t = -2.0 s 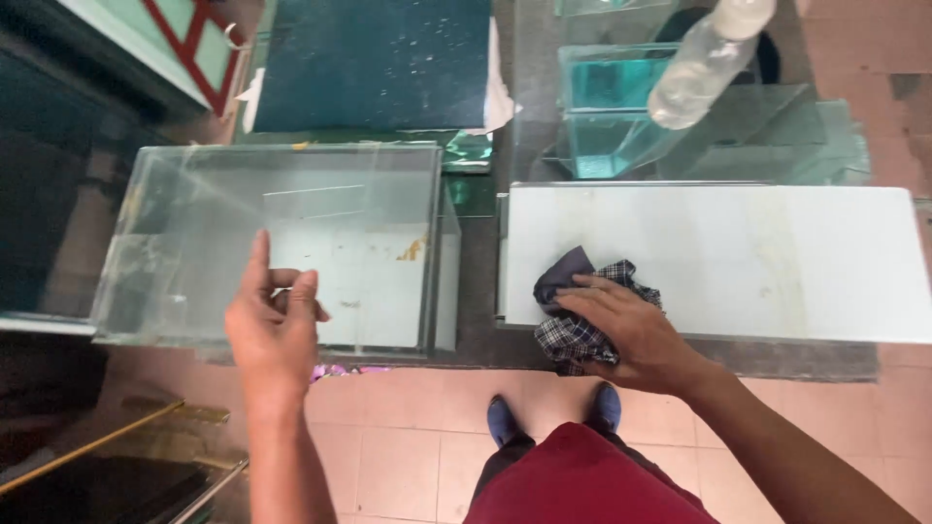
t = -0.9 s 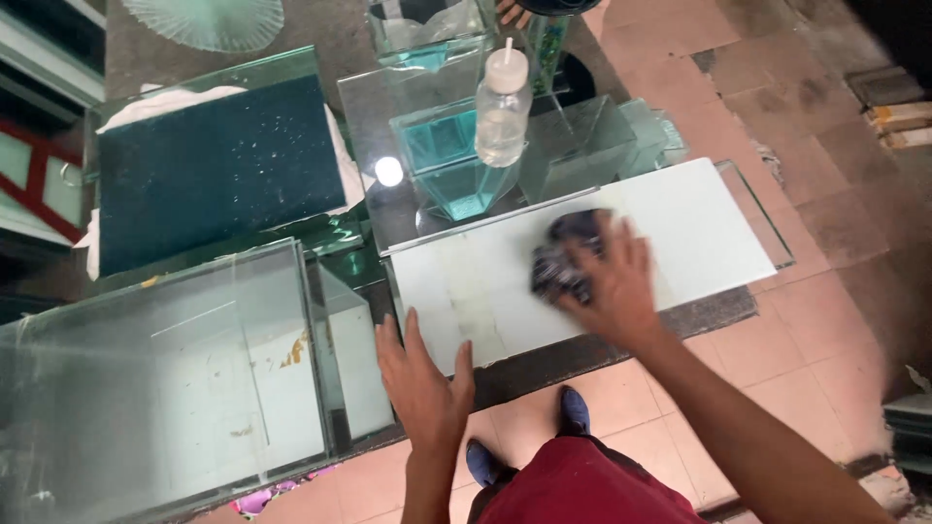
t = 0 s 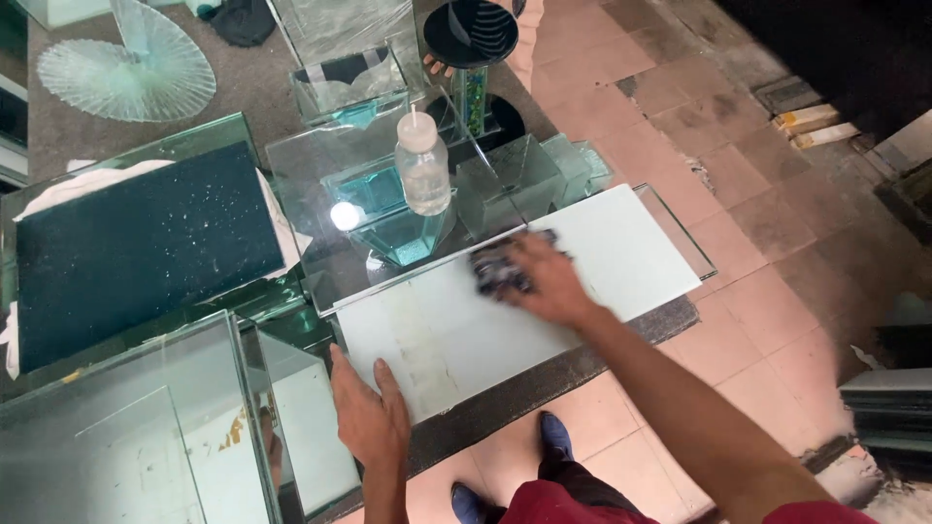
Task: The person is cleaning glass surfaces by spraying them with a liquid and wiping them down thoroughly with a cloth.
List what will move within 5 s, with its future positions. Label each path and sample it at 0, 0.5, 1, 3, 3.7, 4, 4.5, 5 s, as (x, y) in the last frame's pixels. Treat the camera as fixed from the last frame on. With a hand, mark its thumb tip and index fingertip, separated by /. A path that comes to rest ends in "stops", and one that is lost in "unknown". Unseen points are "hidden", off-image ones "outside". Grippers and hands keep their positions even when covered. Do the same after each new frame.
dark plaid cloth: (507, 263) (496, 318) (427, 340) (531, 306) (381, 329) (400, 358) (454, 345) (456, 293)
right hand: (500, 285)/(498, 251) (488, 362)/(481, 312) (423, 391)/(410, 335) (532, 322)/(531, 294) (374, 331)/(359, 306) (401, 361)/(376, 348) (464, 361)/(449, 336) (445, 312)/(449, 278)

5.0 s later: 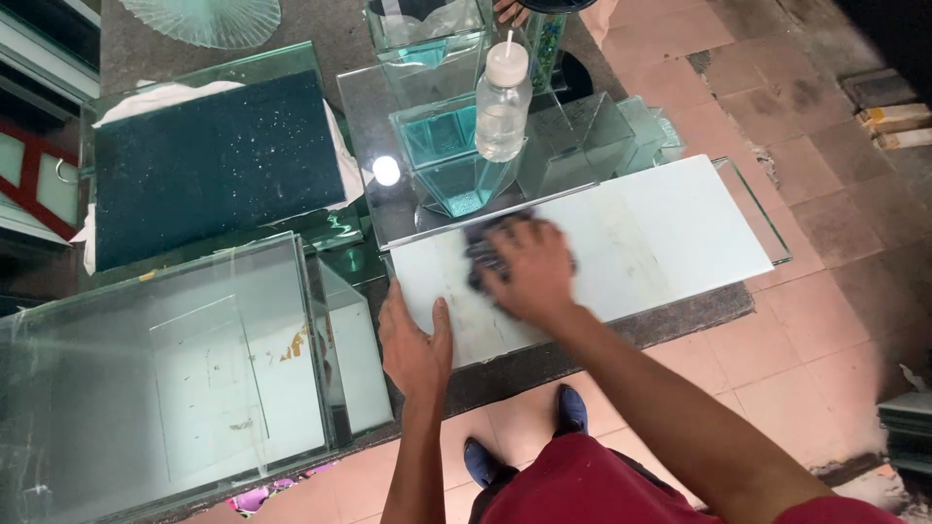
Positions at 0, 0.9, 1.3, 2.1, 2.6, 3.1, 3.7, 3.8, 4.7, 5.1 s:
dark plaid cloth: (505, 250) (520, 266) (671, 248) (719, 244) (590, 262) (604, 238) (669, 222) (739, 203) (739, 238) (715, 211)
left hand: (435, 301)/(393, 281) (422, 289)/(381, 273) (439, 295)/(393, 282) (490, 305)/(446, 265) (542, 259)/(511, 216) (552, 242)/(512, 202) (541, 221)/(507, 210) (540, 222)/(508, 211) (554, 226)/(508, 214) (549, 225)/(508, 214)
right hand: (491, 268)/(500, 234) (501, 293)/(512, 257) (642, 265)/(665, 231) (721, 259)/(718, 237) (592, 270)/(597, 246) (615, 242)/(618, 219) (671, 234)/(680, 213) (739, 219)/(753, 198) (741, 245)/(752, 231) (715, 213)/(726, 198)

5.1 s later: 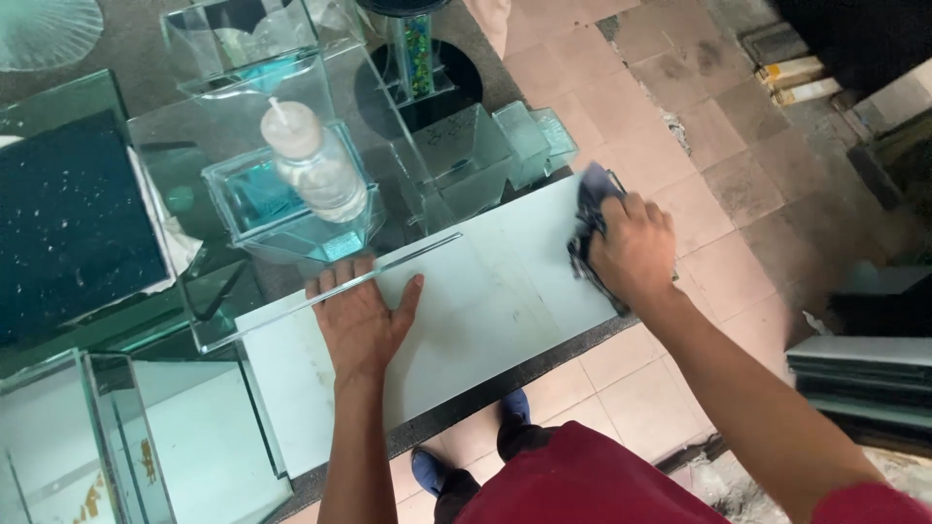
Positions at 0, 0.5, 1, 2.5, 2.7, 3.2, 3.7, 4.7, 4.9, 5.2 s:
dark plaid cloth: (599, 233) (518, 263) (502, 279) (307, 447) (304, 385) (317, 326) (312, 341) (394, 328) (575, 250) (405, 334)
left hand: (417, 277)/(373, 265) (407, 285)/(379, 259) (379, 490)/(331, 456) (354, 484)/(274, 462) (349, 483)/(273, 459) (320, 476)/(266, 452) (326, 456)/(272, 440) (331, 450)/(276, 439) stops
right hand: (599, 235)/(608, 219) (513, 270)/(514, 250) (494, 289)/(496, 268) (306, 442)/(296, 428) (299, 396)/(291, 383) (310, 326)/(301, 304) (294, 351)/(289, 330) (396, 337)/(383, 311) (569, 246)/(575, 229) (411, 334)/(402, 303)

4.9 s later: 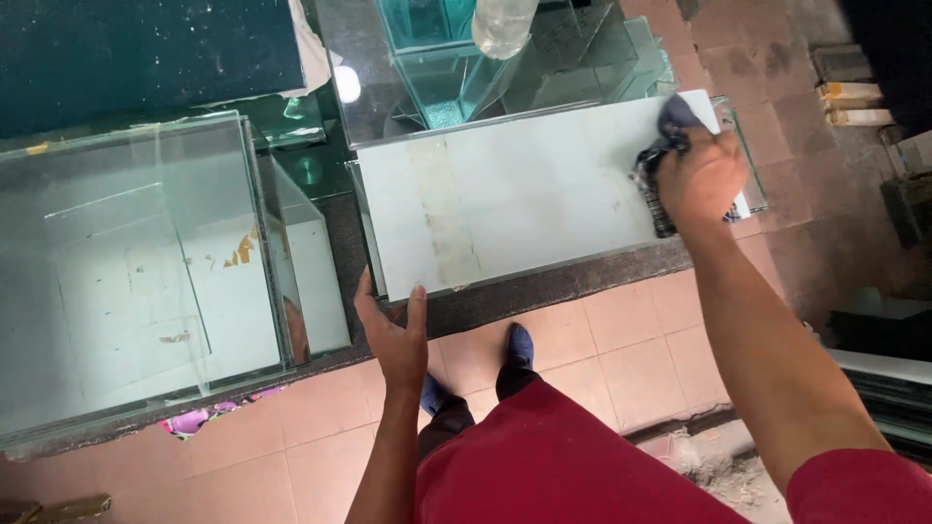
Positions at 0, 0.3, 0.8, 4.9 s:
dark plaid cloth: (671, 164) (501, 206) (695, 124) hidden
right hand: (667, 160)/(677, 144) (506, 208)/(505, 175) (687, 118)/(696, 96) unknown

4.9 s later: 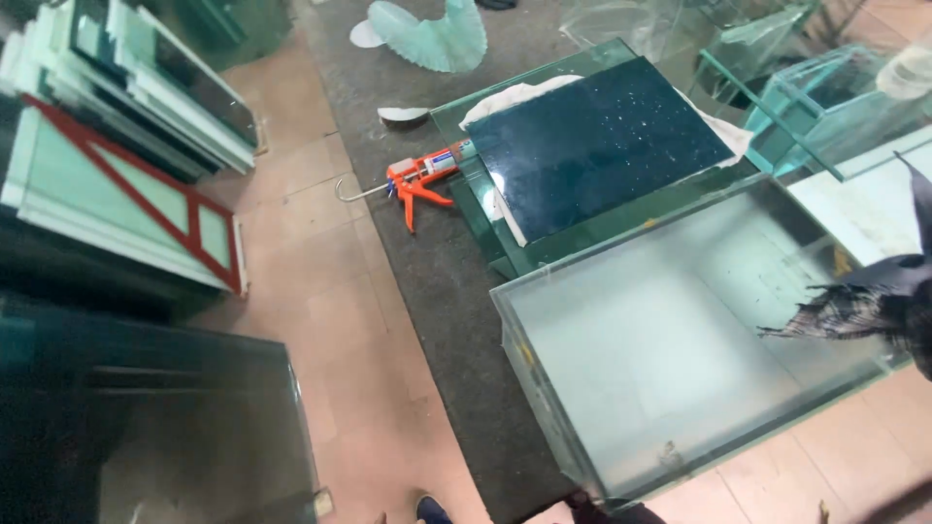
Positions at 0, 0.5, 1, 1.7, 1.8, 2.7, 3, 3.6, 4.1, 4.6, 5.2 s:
dark plaid cloth: hidden (591, 406) (588, 398) (508, 177) (533, 198) (569, 235) (513, 262) (321, 136) (312, 180) (302, 150) (271, 124)
dark tinted glass sheet: (594, 146) (594, 146) (594, 146) (594, 144) (593, 149) (620, 156) (546, 131) (303, 22) (315, 118) (327, 50) (269, 43)

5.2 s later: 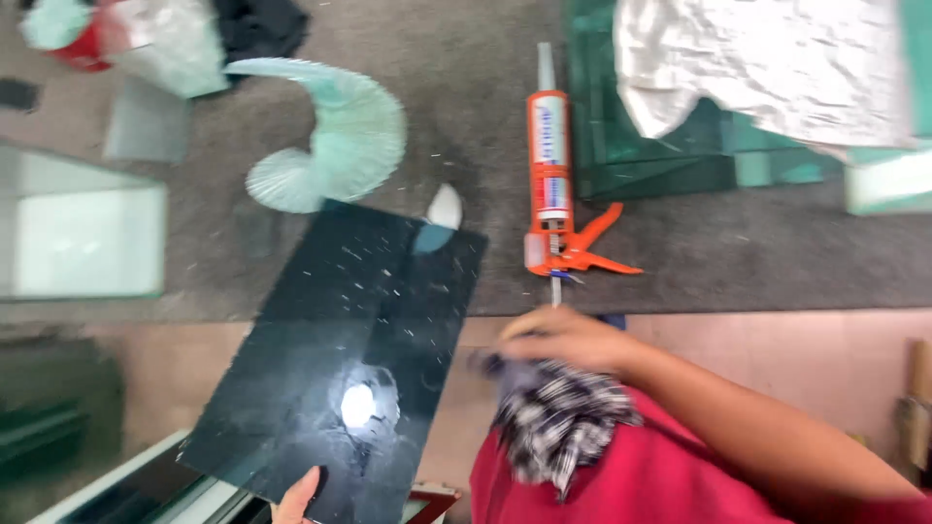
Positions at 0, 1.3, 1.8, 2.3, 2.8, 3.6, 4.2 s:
dark plaid cloth: (553, 415) (391, 354) (354, 342) (402, 350) (406, 343) (312, 397) (392, 394)
dark tinted glass sheet: (349, 371) (420, 370) (407, 370) (404, 384) (403, 380) stops
left hand: (320, 463)/(345, 448) (330, 459)/(363, 432) (327, 415)/(357, 409) (346, 392)/(394, 396) unknown
right hand: (509, 347)/(502, 353) (393, 389)/(383, 365) (372, 356)/(356, 344) (425, 368)/(404, 356) (421, 361)/(398, 332) (333, 396)/(322, 381) (417, 405)/(409, 385)

